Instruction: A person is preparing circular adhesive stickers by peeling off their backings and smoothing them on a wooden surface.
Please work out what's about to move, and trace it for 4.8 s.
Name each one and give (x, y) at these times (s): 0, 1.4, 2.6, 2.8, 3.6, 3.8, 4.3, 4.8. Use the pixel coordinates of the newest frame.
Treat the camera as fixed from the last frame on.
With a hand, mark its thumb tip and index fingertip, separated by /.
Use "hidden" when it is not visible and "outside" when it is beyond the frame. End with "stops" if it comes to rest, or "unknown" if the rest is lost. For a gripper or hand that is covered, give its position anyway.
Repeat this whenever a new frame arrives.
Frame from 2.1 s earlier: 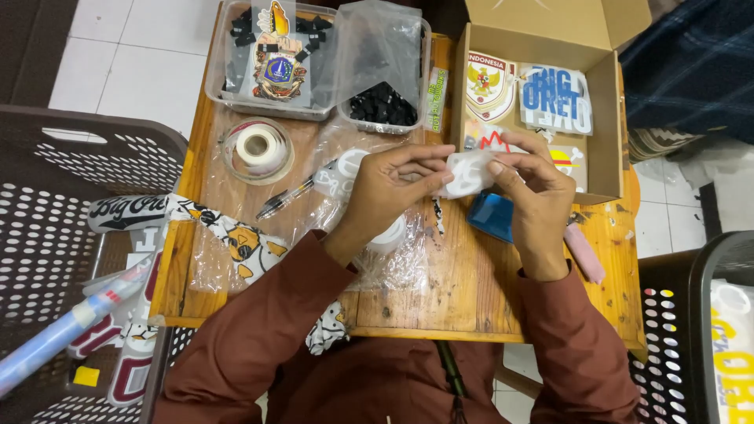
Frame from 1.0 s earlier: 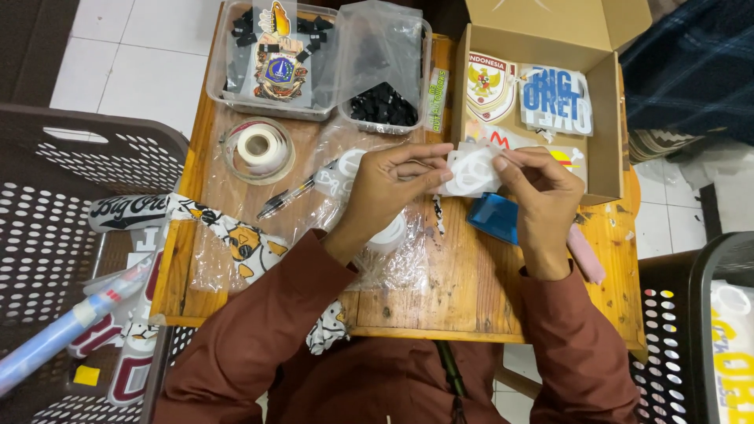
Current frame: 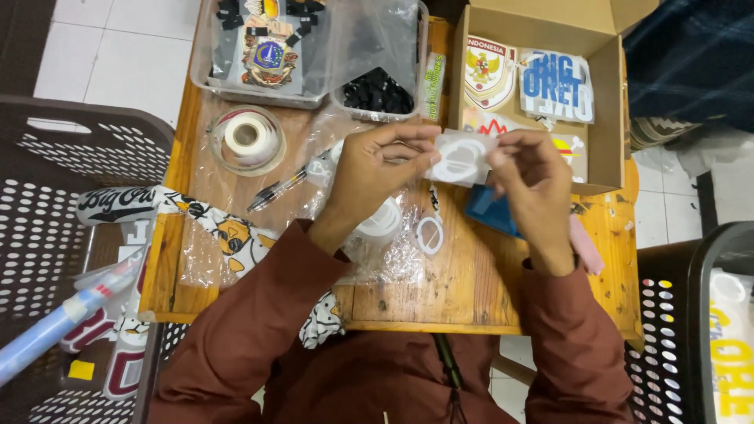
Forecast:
stack of white circle stickers on translucent backing: (459, 158) (465, 164) (461, 174) (462, 174) (459, 174) (457, 174) (456, 173) (455, 161)
left hand: (437, 158)/(436, 127) (438, 160)/(439, 129) (445, 171)/(449, 145) (440, 172)/(448, 160) (442, 172)/(448, 146) (442, 171)/(445, 136) (441, 170)/(444, 142) (433, 159)/(432, 124)
right hand: (493, 154)/(503, 140) (490, 158)/(506, 159) (478, 163)/(493, 167) (477, 163)/(493, 167) (477, 163)/(494, 169) (476, 164)/(492, 170) (473, 165)/(487, 166) (480, 168)/(485, 137)

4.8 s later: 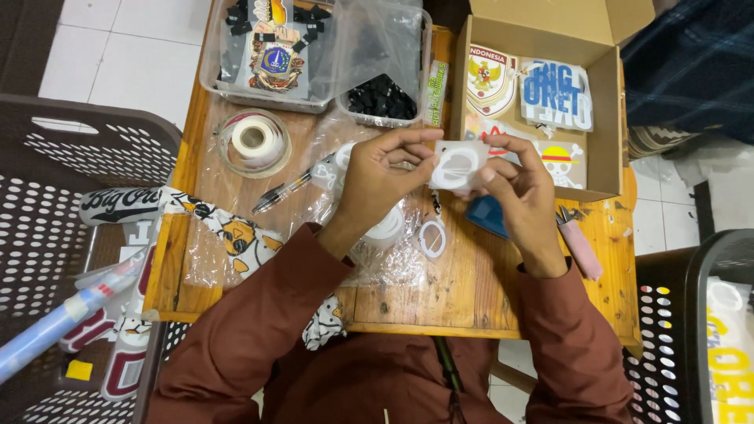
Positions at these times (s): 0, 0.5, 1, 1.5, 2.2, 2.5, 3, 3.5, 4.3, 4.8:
stack of white circle stickers on translucent backing: (458, 165) (457, 162) (442, 145) (444, 150) (446, 154) (453, 162) (457, 175) (461, 180) (467, 186) (468, 186)
single white circle sticker: (432, 239) (432, 239) (432, 239) (435, 242) (436, 234) (461, 204) (482, 173) hidden hidden hidden
left hand: (437, 163)/(436, 129) (434, 161)/(435, 127) (419, 144)/(418, 115) (422, 148)/(423, 120) (425, 151)/(425, 123) (433, 158)/(435, 127) (438, 169)/(445, 141) (443, 174)/(449, 148) (452, 182)/(458, 157) (448, 183)/(453, 153)
right hand: (482, 173)/(488, 142) (452, 194)/(489, 127) (441, 219)/(438, 205) (434, 242)/(437, 224) (438, 247)/(441, 227) (463, 218)/(474, 192) (483, 172)/(496, 159) (473, 177)/(488, 167) (471, 176)/(483, 155) (472, 178)/(485, 159)

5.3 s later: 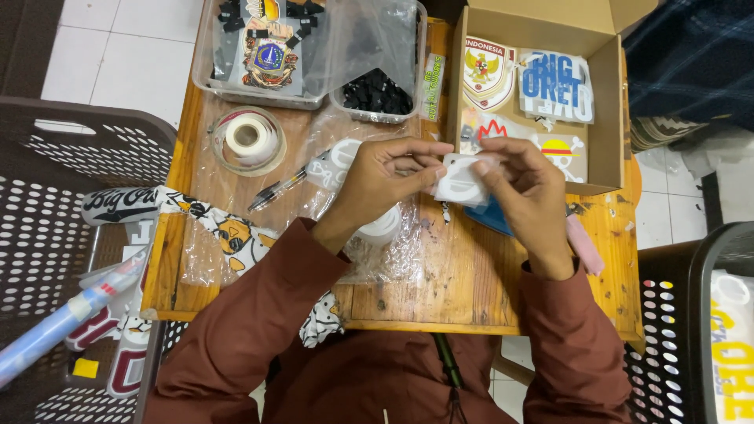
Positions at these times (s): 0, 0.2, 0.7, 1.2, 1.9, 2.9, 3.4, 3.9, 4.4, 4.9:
stack of white circle stickers on translucent backing: (463, 179) (461, 174) (458, 172) (460, 172) (457, 175) (440, 152) (448, 166) (449, 177) (451, 181) (453, 172)
thin black-and-white tie strip: (445, 212) (445, 212) (445, 212) (445, 212) (445, 212) (453, 191) (457, 180) (457, 177) stops
left hand: (442, 175)/(447, 147) (439, 170)/(444, 142) (437, 169)/(440, 139) (440, 171)/(442, 141) (441, 170)/(441, 133) (422, 152)/(421, 144) (437, 165)/(436, 155) (443, 174)/(447, 164) (445, 176)/(449, 169) (445, 177)/(450, 173)
right hand: (476, 163)/(483, 138) (490, 166)/(488, 144) (491, 169)/(492, 148) (493, 166)/(489, 152) (470, 169)/(472, 168) (439, 199)/(442, 194) (456, 181)/(460, 175) (453, 179)/(455, 175) (459, 175)/(461, 175) (462, 169)/(477, 165)

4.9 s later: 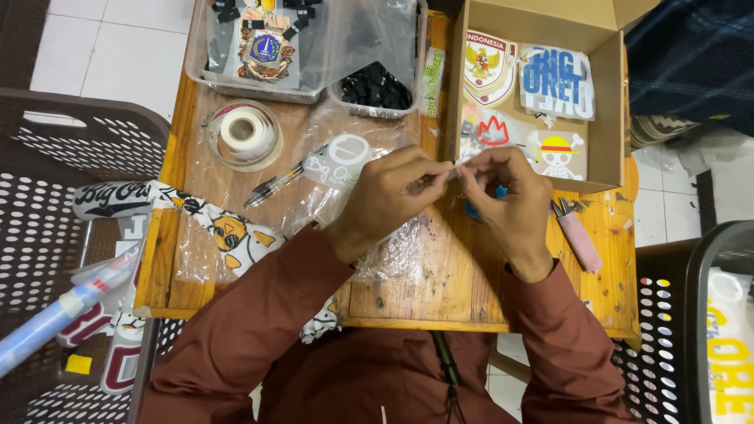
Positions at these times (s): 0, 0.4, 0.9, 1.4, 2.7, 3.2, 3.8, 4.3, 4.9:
stack of white circle stickers on translucent backing: (454, 168) (454, 156) (451, 188) (446, 185) (441, 184) (448, 176) (448, 182) (450, 191) (454, 176)
thin black-and-white tie strip: (457, 168) (460, 168) (457, 182) (446, 191) (450, 169) (453, 166) stops
left hand: (445, 173)/(450, 170) (443, 169)/(449, 171) (445, 186)/(450, 171) (443, 192)/(444, 181) (428, 151)/(429, 143) (444, 185)/(442, 143) (445, 167)/(454, 156) (445, 180)/(458, 168) (443, 159)/(451, 155)
right hand: (463, 166)/(477, 162) (462, 164)/(462, 156) (456, 180)/(454, 172) (449, 191)/(457, 177) (461, 184)/(458, 168) (464, 177)/(461, 164) (464, 176)/(460, 165) (468, 171)/(461, 170) (475, 170)/(470, 164)

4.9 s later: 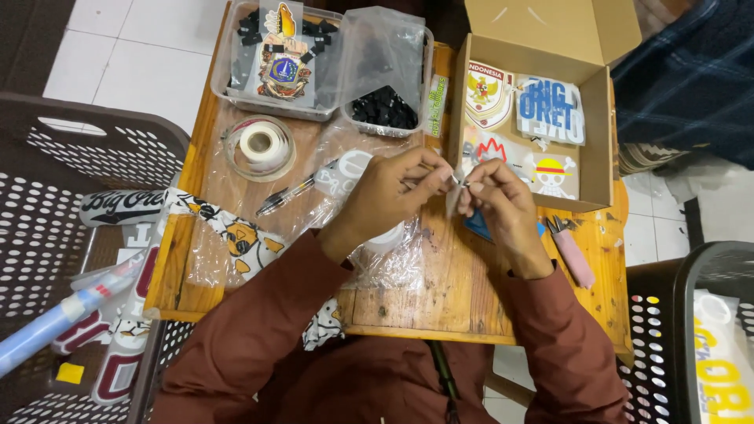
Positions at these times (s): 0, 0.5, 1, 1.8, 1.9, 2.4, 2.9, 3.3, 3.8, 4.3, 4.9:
stack of white circle stickers on translucent backing: (456, 191) (442, 189) (455, 191) (460, 218) (453, 212) (438, 216) (431, 209) (429, 221) (426, 222) (430, 193) (438, 185)
thin black-and-white tie strip: (461, 184) (461, 179) (468, 184) (463, 214) (463, 214) (457, 198) (458, 188) (454, 197) (451, 199) (451, 189) (452, 191)
left hand: (447, 174)/(454, 171) (436, 164)/(441, 166) (442, 173)/(443, 168) (452, 210)/(442, 215) (442, 202)/(433, 209) (443, 184)/(447, 192) (449, 178)/(454, 184) (451, 196)/(449, 188) (452, 192)/(429, 176) (446, 192)/(441, 175) (441, 189)/(444, 182)
right hand: (475, 187)/(470, 181) (460, 220)/(469, 184) (488, 185)/(481, 182) (493, 213)/(504, 210) (489, 216)/(500, 212) (472, 206)/(482, 200) (456, 200)/(465, 194) (445, 210)/(457, 201) (445, 210)/(457, 204) (452, 195)/(453, 182) (455, 189)/(450, 183)

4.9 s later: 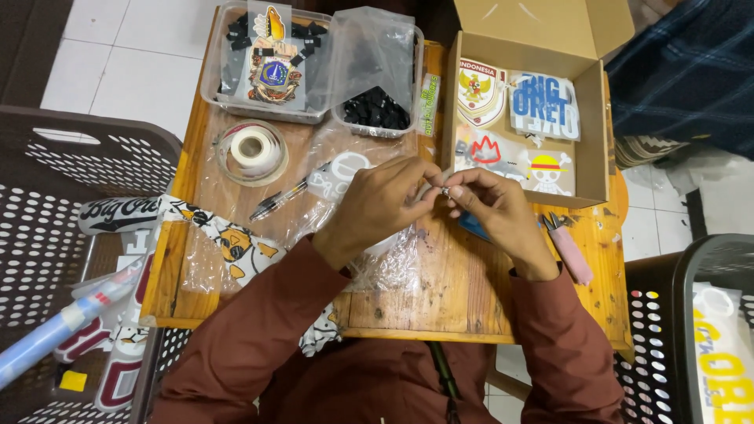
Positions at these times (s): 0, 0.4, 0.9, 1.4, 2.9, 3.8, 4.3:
stack of white circle stickers on translucent backing: (431, 186) (436, 173) (446, 183) hidden (453, 178) (455, 188) (459, 177)
thin black-and-white tie strip: (445, 192) (450, 197) (455, 199) (452, 192) (444, 205) (448, 214) (454, 201)
left hand: (434, 190)/(436, 183) (436, 189)/(438, 191) (448, 197)/(444, 201) (447, 193)/(448, 193) (423, 161)/(435, 134) (445, 189)/(438, 186) (430, 164)/(429, 162)
right hand: (449, 189)/(443, 183) (453, 194)/(445, 201) (458, 196)/(449, 206) (455, 190)/(447, 197) (471, 181)/(472, 172) (464, 184)/(462, 183) (488, 176)/(479, 168)

